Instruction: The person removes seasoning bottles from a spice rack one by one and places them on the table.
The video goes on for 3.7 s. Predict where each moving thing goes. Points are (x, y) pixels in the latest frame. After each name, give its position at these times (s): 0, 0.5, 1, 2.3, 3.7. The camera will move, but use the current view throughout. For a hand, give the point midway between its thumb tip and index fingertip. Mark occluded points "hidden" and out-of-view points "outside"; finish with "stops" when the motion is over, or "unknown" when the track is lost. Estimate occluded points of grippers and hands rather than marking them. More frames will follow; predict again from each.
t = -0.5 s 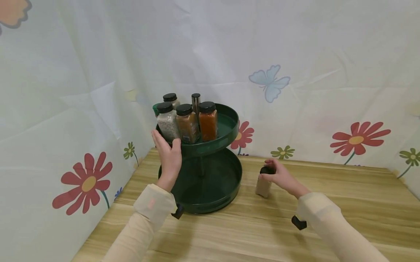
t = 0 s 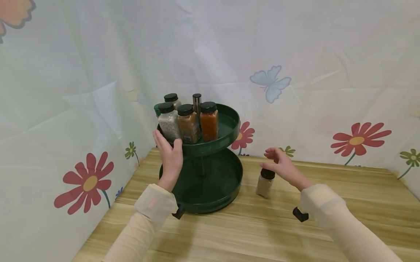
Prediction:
right hand: (264, 156) (260, 145) (255, 135) (236, 120) unknown

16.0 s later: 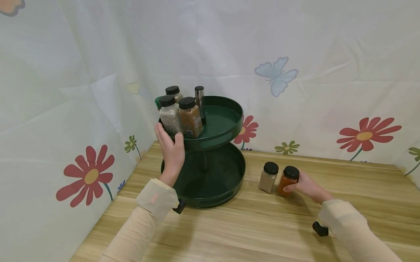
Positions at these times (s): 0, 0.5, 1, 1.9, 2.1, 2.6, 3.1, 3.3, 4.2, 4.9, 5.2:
left hand: (172, 127) (173, 128) (175, 127) (178, 129) (179, 132) (184, 137) (185, 141) (177, 140) (166, 128) (166, 124) (167, 124)

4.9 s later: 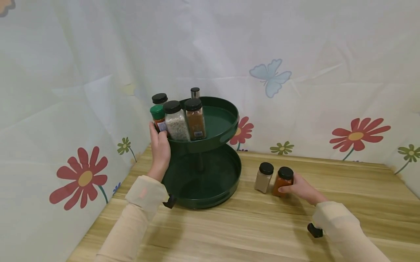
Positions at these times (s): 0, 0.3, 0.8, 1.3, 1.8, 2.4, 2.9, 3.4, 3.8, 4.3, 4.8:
left hand: (161, 125) (162, 124) (166, 125) (166, 129) (168, 130) (168, 132) unknown
right hand: (279, 181) (280, 181) (279, 181) (279, 181) (279, 181) (280, 179) (281, 174) (280, 163) (276, 153) (269, 143) (263, 138)

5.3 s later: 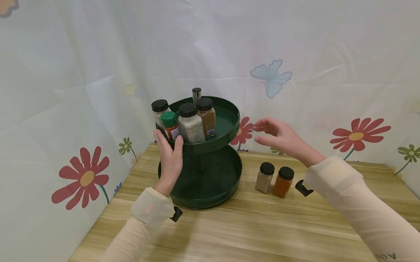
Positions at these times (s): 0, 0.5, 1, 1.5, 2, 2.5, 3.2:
right hand: (257, 132) (247, 126) (238, 122) (230, 119) (224, 119) (221, 117) (214, 117)

